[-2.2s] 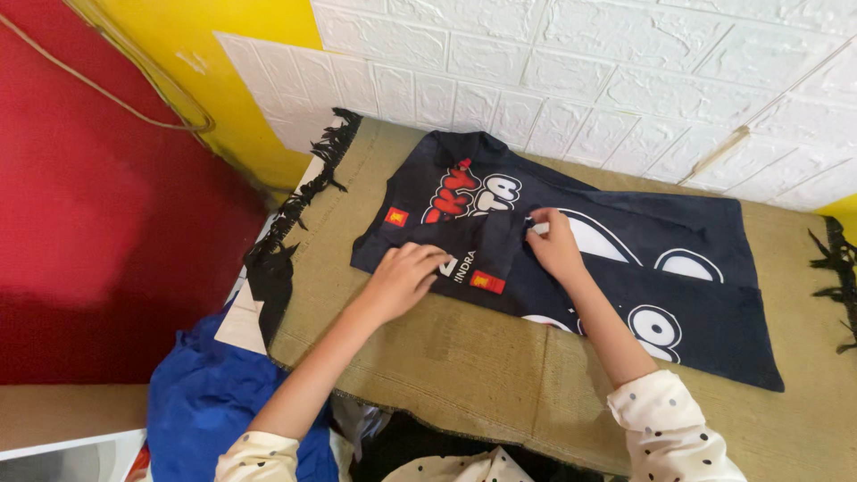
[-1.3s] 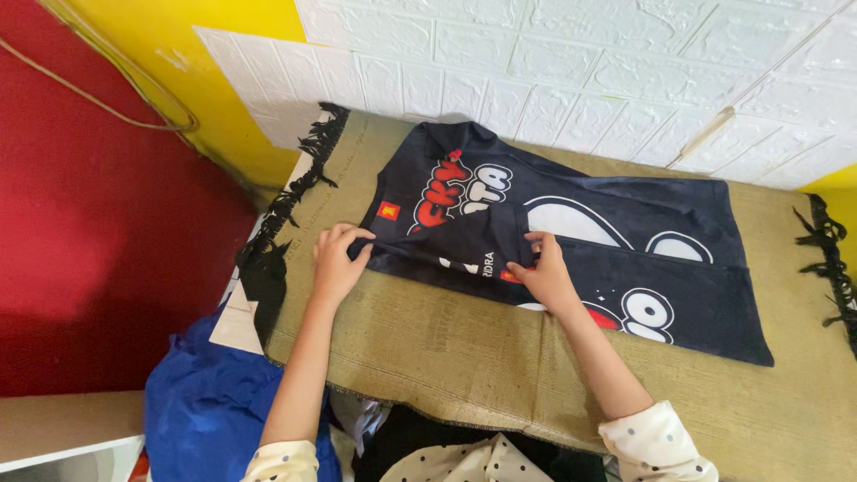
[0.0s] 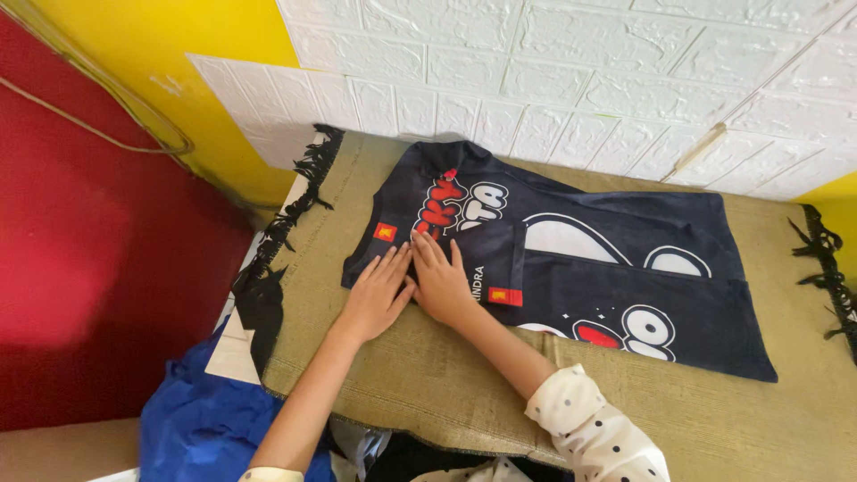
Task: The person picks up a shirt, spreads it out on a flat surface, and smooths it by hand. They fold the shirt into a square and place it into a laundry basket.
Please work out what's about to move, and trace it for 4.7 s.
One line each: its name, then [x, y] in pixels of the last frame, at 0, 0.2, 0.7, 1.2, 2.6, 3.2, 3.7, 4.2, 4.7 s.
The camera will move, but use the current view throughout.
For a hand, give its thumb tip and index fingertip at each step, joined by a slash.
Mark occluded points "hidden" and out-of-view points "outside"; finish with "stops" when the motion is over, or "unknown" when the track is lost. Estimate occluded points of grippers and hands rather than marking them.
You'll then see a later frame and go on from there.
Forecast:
dark navy printed T-shirt: [556, 257] [554, 259] [552, 256] [547, 259] [549, 255] [544, 255] [545, 272] [547, 306] [552, 315]
left hand: [412, 285]/[407, 250] [415, 293]/[407, 255] [461, 276]/[460, 245] [454, 282]/[454, 249] [454, 278]/[451, 254] [358, 275]/[335, 272] [338, 291]/[320, 291] [341, 332]/[320, 327] [411, 247]/[410, 225]
right hand: [408, 278]/[413, 243] [441, 285]/[462, 246] [466, 279]/[469, 241] [508, 264]/[526, 233] [758, 375]/[784, 383] [734, 355]/[777, 370] [770, 388]/[798, 398] [758, 440]/[805, 449] [732, 316]/[743, 300]

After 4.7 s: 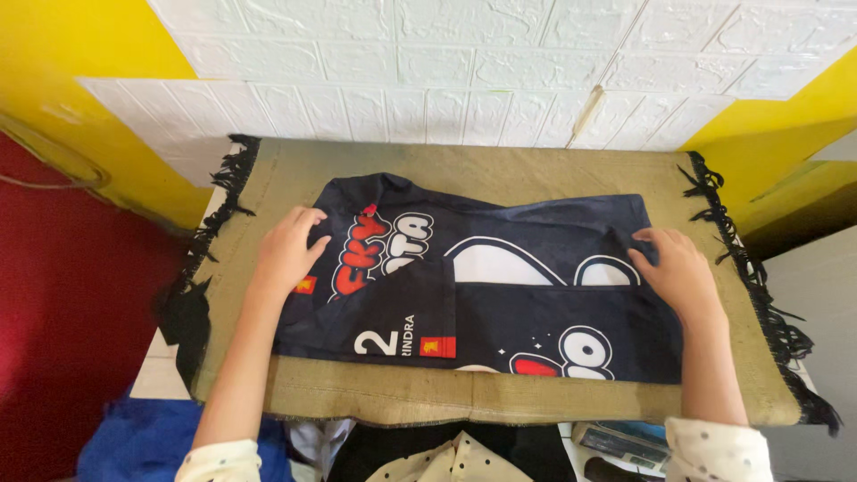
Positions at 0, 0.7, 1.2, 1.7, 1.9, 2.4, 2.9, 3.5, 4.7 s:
dark navy printed T-shirt: [475, 281] [478, 287] [476, 296] [480, 289] [478, 296] [475, 297] [485, 303] [479, 307] [486, 305]
left hand: [329, 239]/[323, 216] [335, 142]/[340, 143] [330, 201]/[309, 183] [304, 195]/[305, 195] [295, 231]/[295, 228] [296, 264]/[292, 250] [334, 246]/[345, 221] [334, 268]/[327, 255] [292, 278]/[292, 276]
right hand: [633, 253]/[641, 237] [621, 205]/[632, 193] [629, 221]/[648, 216] [669, 225]/[678, 228] [687, 249]/[686, 241] [670, 308]/[657, 288] [399, 249]/[397, 228] [406, 266]/[406, 263] [485, 326]/[477, 319]

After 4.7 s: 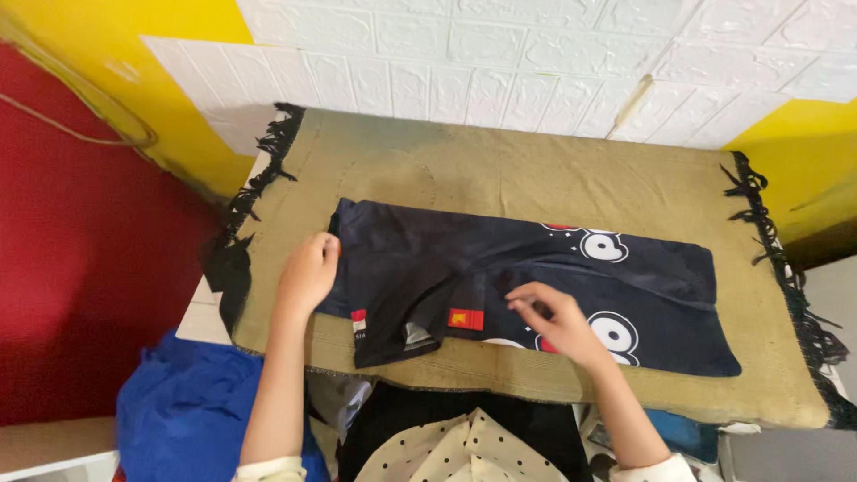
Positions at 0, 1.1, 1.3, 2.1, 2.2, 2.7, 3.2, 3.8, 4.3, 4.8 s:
left hand: [335, 243]/[334, 241] [341, 200]/[327, 201] [332, 195]/[322, 193] [332, 196]/[323, 196] [342, 200]/[322, 191] [450, 271]/[465, 257] [435, 286]/[456, 273] [536, 265]/[537, 248] [565, 262]/[555, 229] [565, 264]/[556, 231]
right hand: [520, 306]/[512, 298] [721, 253]/[725, 257] [709, 248]/[709, 252] [703, 251]/[713, 249] [709, 254]/[728, 251] [691, 293]/[691, 285] [696, 308]/[694, 300] [624, 265]/[624, 255] [659, 273]/[675, 246] [584, 278]/[591, 247]

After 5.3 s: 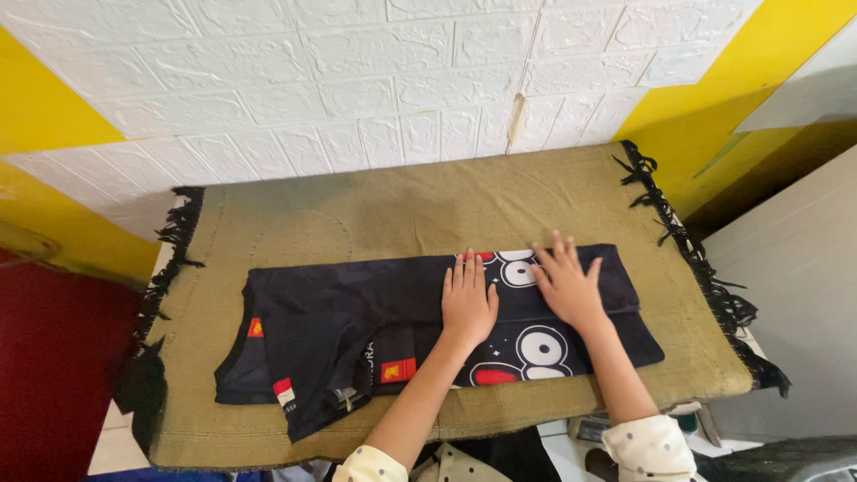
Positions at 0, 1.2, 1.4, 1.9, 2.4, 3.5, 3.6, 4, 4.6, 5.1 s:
left hand: [493, 287]/[475, 256] [374, 280]/[343, 262] [449, 288]/[441, 256] [398, 302]/[383, 269] [402, 308]/[403, 277] [266, 285]/[251, 260] [287, 289]/[283, 264] [302, 297]/[288, 268] [297, 299]/[285, 269] [287, 366]/[268, 351]
right hand: [539, 270]/[545, 242] [518, 281]/[531, 249] [480, 286]/[487, 252] [578, 281]/[602, 253] [418, 290]/[420, 254] [372, 291]/[372, 256] [330, 296]/[322, 265] [361, 299]/[361, 265] [588, 276]/[607, 250] [387, 365]/[381, 345]

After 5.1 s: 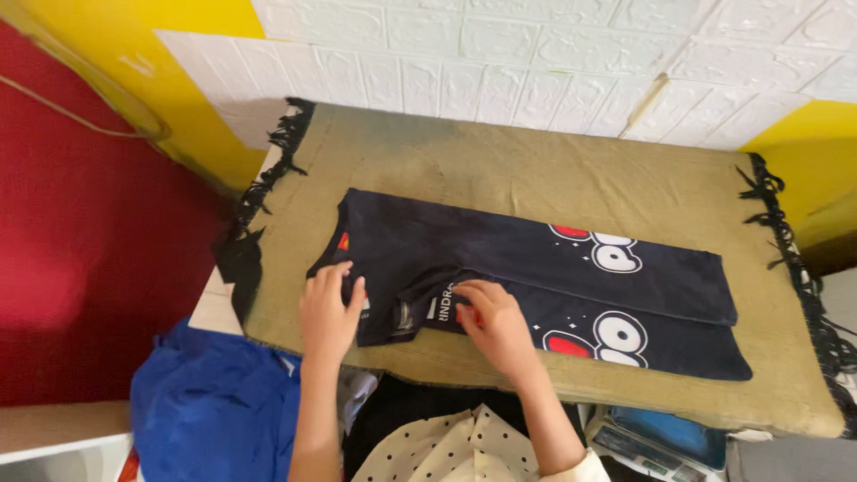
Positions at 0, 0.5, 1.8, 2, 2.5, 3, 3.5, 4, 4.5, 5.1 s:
left hand: [364, 284]/[350, 265] [371, 341]/[361, 310] [352, 339]/[361, 305] [355, 322]/[363, 310] [414, 235]/[413, 223] [377, 228]/[373, 223] [390, 222]/[382, 219] [390, 220]/[383, 218] [438, 268]/[429, 231] [396, 248]/[388, 217]
right hand: [459, 309]/[458, 288] [439, 318]/[448, 312] [407, 335]/[402, 323] [395, 348]/[399, 316] [454, 284]/[453, 275] [471, 258]/[480, 254] [482, 263]/[492, 252] [493, 235]/[483, 224] [447, 278]/[453, 240] [395, 247]/[404, 219]

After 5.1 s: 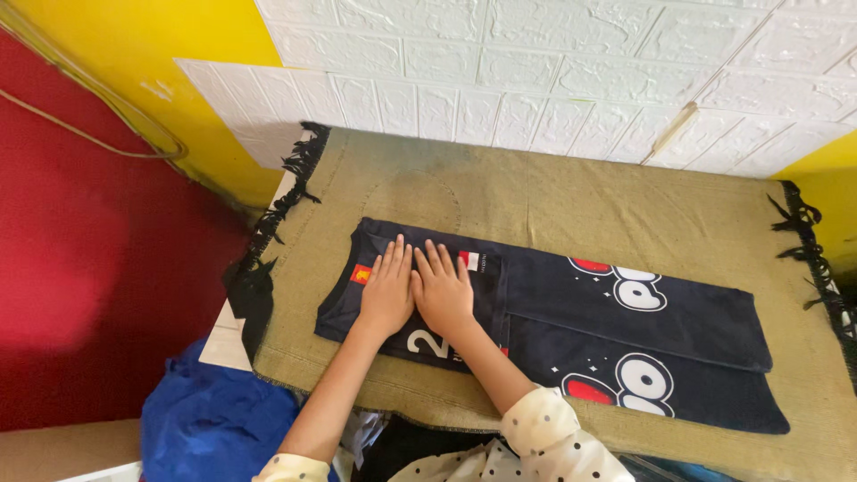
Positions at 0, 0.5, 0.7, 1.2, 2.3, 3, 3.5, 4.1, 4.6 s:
dark navy printed T-shirt: [549, 321] [549, 321] [549, 321] [549, 321] [524, 311] [535, 313] [526, 314] [511, 308] [482, 310]
left hand: [414, 275]/[407, 243] [418, 275]/[407, 243] [417, 275]/[406, 243] [515, 292]/[512, 257] [656, 349]/[661, 309] [688, 344]/[683, 318] [682, 324]/[666, 298] [595, 301]/[583, 256] [523, 295]/[513, 252]
right hand: [414, 274]/[423, 245] [437, 281]/[459, 247] [461, 295]/[486, 261] [594, 297]/[608, 273] [739, 333]/[769, 345] [741, 332]/[745, 308] [715, 327]/[706, 303] [603, 323]/[615, 285] [522, 316]/[535, 278]

